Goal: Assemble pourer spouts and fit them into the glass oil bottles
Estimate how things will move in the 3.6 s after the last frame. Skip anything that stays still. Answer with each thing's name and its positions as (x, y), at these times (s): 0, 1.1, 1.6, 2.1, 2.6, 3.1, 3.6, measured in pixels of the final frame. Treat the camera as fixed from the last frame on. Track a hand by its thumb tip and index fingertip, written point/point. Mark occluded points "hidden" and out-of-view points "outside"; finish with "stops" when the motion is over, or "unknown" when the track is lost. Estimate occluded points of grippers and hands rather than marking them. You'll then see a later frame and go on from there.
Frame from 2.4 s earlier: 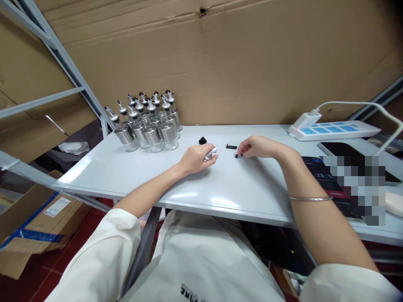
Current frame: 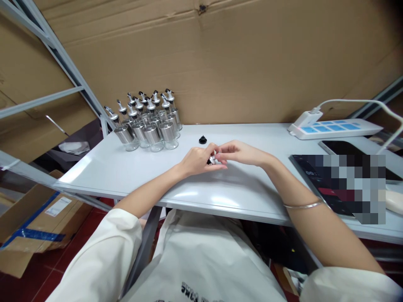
metal pourer spout with black stopper: (213, 159) (218, 143) (212, 150) (208, 144) (209, 144) (214, 144) (217, 139)
left hand: (225, 167)/(217, 153) (214, 147)/(217, 142) (210, 150)/(206, 148) (206, 137)/(200, 149) (209, 134)/(202, 149) (215, 139)/(207, 148) (211, 139)/(208, 135)
right hand: (213, 157)/(223, 165) (221, 141)/(230, 154) (214, 149)/(222, 159) (208, 147)/(218, 156) (211, 146)/(217, 153) (215, 143)/(224, 154) (220, 132)/(231, 146)

